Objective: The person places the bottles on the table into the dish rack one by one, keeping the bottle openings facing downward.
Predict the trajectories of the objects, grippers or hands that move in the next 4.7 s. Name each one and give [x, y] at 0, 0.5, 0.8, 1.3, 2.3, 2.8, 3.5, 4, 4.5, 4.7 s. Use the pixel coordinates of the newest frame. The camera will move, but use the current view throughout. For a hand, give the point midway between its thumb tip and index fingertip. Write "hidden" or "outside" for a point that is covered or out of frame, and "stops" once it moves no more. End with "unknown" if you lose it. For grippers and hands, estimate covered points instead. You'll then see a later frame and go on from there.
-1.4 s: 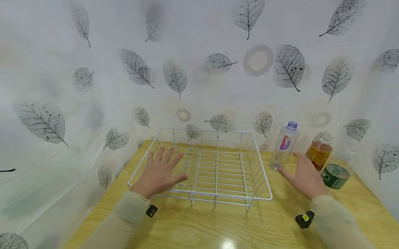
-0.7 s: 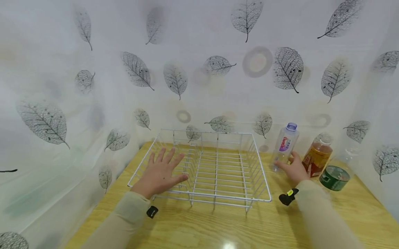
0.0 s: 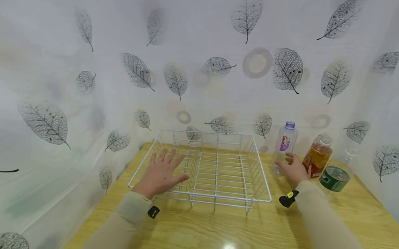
clear bottle with purple label: [284, 147] [271, 136] [246, 147] [229, 163] [226, 169] [233, 159] [238, 163] [240, 166] [244, 165] [245, 165]
left hand: [186, 165] [187, 161] [202, 158] [223, 165] [221, 170] [222, 166] [235, 171] [237, 173] [198, 161] [179, 157]
right hand: [282, 156] [279, 149] [261, 153] [238, 165] [232, 169] [254, 147] [239, 152] [239, 155] [244, 152] [246, 151]

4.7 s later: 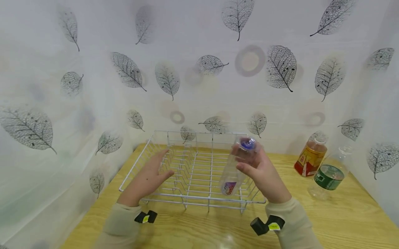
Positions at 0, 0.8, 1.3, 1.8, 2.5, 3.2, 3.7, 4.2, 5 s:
clear bottle with purple label: [237, 167] [239, 166] [239, 156] [222, 135] [208, 134] stops
left hand: [171, 159] [136, 162] [136, 166] stops
right hand: [238, 152] [241, 151] [240, 140] [221, 118] [210, 118] [209, 122] [216, 117] [241, 110] [328, 136]

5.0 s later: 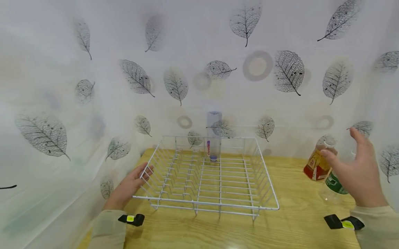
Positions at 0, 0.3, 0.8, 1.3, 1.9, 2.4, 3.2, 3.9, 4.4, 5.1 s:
clear bottle with green label: [339, 180] [339, 180] [341, 179] [338, 179] [321, 171] [280, 162] [234, 178] [232, 175] [233, 166] [243, 174]
left hand: [146, 170] [146, 169] [146, 169] [146, 170] [145, 163] [181, 161] [226, 179] [224, 176] [226, 170] [238, 180]
right hand: [339, 139] [369, 158] [346, 175] [336, 180] [318, 173] [281, 166] [238, 179] [240, 173] [257, 155] [246, 162]

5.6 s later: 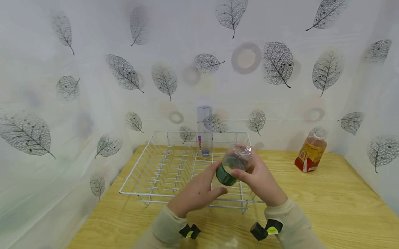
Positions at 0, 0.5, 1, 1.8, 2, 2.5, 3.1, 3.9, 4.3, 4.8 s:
clear bottle with green label: [231, 169] [239, 165] [240, 165] [240, 164] [241, 161] [236, 145] [224, 137] [219, 131] stops
left hand: [226, 174] [187, 162] [145, 157] [140, 163] stops
right hand: [232, 157] [242, 153] [243, 152] [243, 152] [245, 148] [240, 129] [223, 123] [220, 120] [224, 120] [240, 113]

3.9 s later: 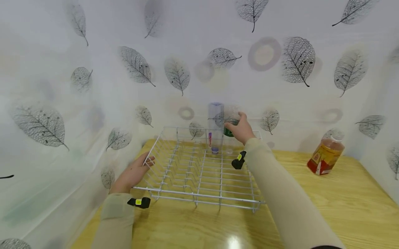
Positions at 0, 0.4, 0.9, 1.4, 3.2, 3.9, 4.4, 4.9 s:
bottle with red and yellow label: [326, 155] [326, 155] [326, 155] [326, 155] [304, 147] [272, 143] [246, 157] [236, 168]
right hand: [233, 117] [237, 117] [255, 111] [325, 118] [302, 152] [272, 148] [250, 161] [244, 169]

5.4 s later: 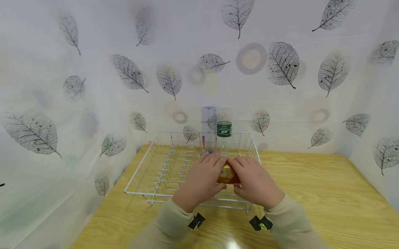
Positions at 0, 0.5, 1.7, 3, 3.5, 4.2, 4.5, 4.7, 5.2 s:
bottle with red and yellow label: [226, 172] [223, 171] [233, 162] [245, 163] [245, 162] [245, 163] [244, 164] [246, 163] [253, 149]
left hand: [227, 173] [225, 172] [232, 166] [190, 163] [161, 162] [143, 161] stops
right hand: [231, 171] [227, 171] [234, 155] [244, 154] [245, 153] [245, 154] [243, 155] [246, 153] [253, 136]

